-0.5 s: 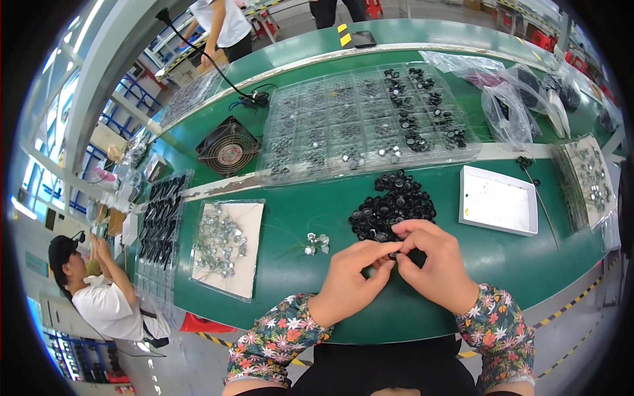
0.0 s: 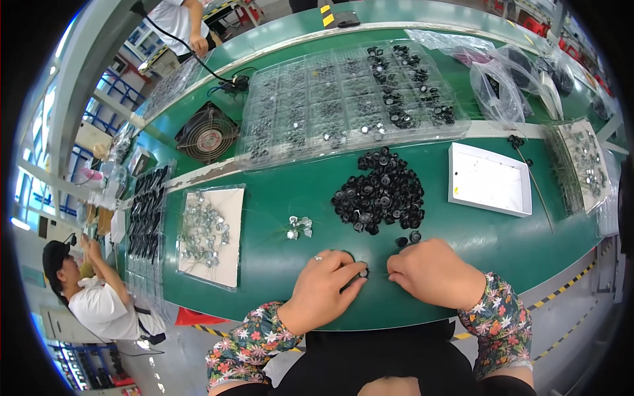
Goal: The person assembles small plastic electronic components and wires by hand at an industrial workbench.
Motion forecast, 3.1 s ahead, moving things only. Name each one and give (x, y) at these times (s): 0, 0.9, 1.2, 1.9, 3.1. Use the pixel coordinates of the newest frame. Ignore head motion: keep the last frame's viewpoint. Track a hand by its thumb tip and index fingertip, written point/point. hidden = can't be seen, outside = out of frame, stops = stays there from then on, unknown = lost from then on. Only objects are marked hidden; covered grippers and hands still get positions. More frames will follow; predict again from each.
left hand: (363, 282)/(368, 267) (362, 281)/(365, 266) (362, 277)/(364, 263) (365, 277)/(362, 260) (302, 222)/(302, 213)
right hand: (398, 281)/(403, 274) (379, 280)/(385, 273) (379, 275)/(381, 269) (411, 285)/(418, 270) (323, 227)/(319, 219)

